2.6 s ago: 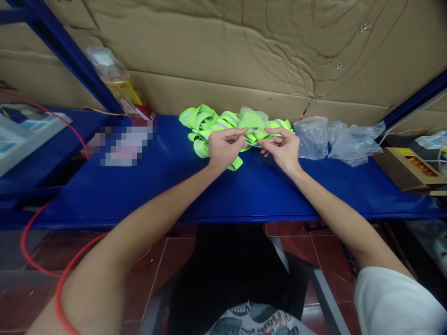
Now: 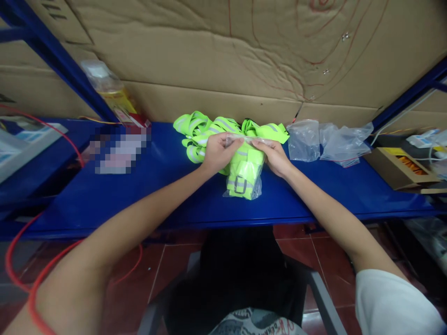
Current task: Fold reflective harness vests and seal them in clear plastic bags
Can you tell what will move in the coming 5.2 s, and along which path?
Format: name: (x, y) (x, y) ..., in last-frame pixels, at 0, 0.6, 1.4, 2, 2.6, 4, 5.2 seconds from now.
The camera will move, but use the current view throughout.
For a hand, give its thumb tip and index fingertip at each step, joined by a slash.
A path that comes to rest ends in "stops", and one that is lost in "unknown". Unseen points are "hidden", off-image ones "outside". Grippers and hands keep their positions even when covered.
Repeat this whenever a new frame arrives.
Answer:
left hand: (248, 140)/(242, 142) (238, 136)/(235, 141) (233, 129)/(231, 135) (237, 134)/(233, 138) (239, 136)/(235, 140) (248, 148)/(243, 153) (244, 140)/(241, 150)
right hand: (250, 140)/(247, 143) (257, 136)/(257, 137) (261, 134)/(261, 137) (258, 136)/(260, 138) (254, 139)/(255, 140) (245, 151)/(249, 148) (249, 148)/(251, 148)

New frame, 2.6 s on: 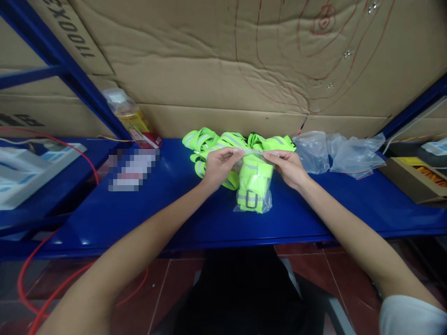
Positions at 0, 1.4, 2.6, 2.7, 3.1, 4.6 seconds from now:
clear plastic bag with folded neon vest: (254, 182) (254, 194) (254, 193) (253, 191) (252, 185) (256, 166)
left hand: (247, 152)/(242, 155) (256, 163)/(250, 168) (252, 156)/(249, 164) (250, 154)/(247, 164) (242, 148)/(241, 163) (240, 146)/(242, 145)
right hand: (261, 155)/(262, 154) (253, 167)/(256, 162) (257, 163)/(258, 162) (258, 162)/(259, 161) (261, 158)/(262, 159) (258, 163)/(256, 165)

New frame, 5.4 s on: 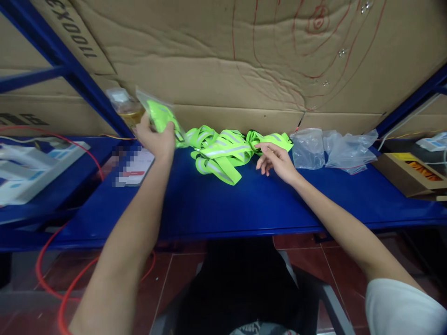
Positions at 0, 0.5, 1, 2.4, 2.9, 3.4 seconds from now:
clear plastic bag with folded neon vest: (201, 148) (178, 142) stops
right hand: (260, 146)/(254, 149) (256, 150)/(253, 158) (184, 313)/(183, 292) unknown

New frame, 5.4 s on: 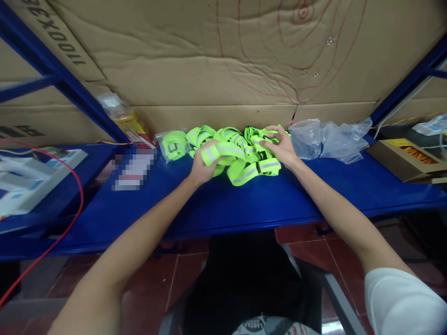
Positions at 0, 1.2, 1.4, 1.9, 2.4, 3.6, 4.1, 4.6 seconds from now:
neon reflective harness vest: (241, 162) (247, 195) (246, 198) (247, 201) (247, 189) (248, 176) (238, 176) (243, 178)
left hand: (236, 164)/(229, 154) (235, 159)/(235, 145) (246, 182)/(249, 155) (225, 145)/(210, 165) (231, 168)/(239, 154) (187, 130)/(203, 138) (168, 123)/(193, 137) (183, 119)/(197, 134)
right hand: (258, 143)/(264, 131) (249, 166)/(251, 162) (245, 166)/(245, 156) (245, 171)/(242, 152) (247, 157)/(250, 151) (285, 118)/(268, 130) (280, 117)/(258, 132) (285, 121)/(274, 136)

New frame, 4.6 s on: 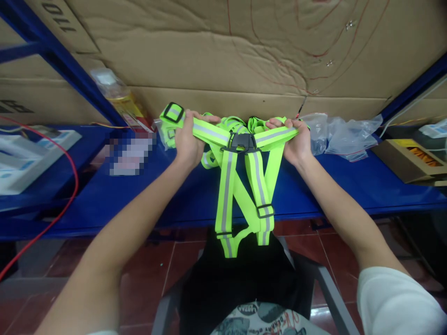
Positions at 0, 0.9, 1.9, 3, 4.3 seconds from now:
neon reflective harness vest: (244, 170) (248, 181) (249, 183) (255, 186) (256, 184)
left hand: (184, 103)/(199, 121) (239, 159)/(247, 133) (247, 170)/(252, 159) (254, 165)/(258, 154) (236, 164)/(241, 155)
right hand: (293, 112)/(280, 128) (242, 165)/(247, 146) (260, 165)/(258, 154) (254, 167)/(249, 156) (255, 161)/(256, 162)

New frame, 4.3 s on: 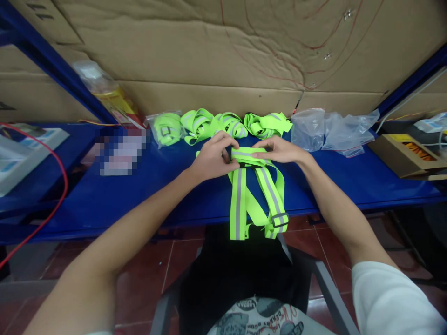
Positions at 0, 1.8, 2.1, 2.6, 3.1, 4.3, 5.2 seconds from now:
neon reflective harness vest: (254, 181) (251, 173) (252, 173) (249, 179) (247, 183) (251, 171) (246, 180)
left hand: (233, 161)/(237, 152) (236, 141)/(232, 127) (238, 145)/(235, 129) (240, 152)/(245, 145) (237, 154)/(243, 148) (233, 141)/(228, 130) (234, 148)/(237, 140)

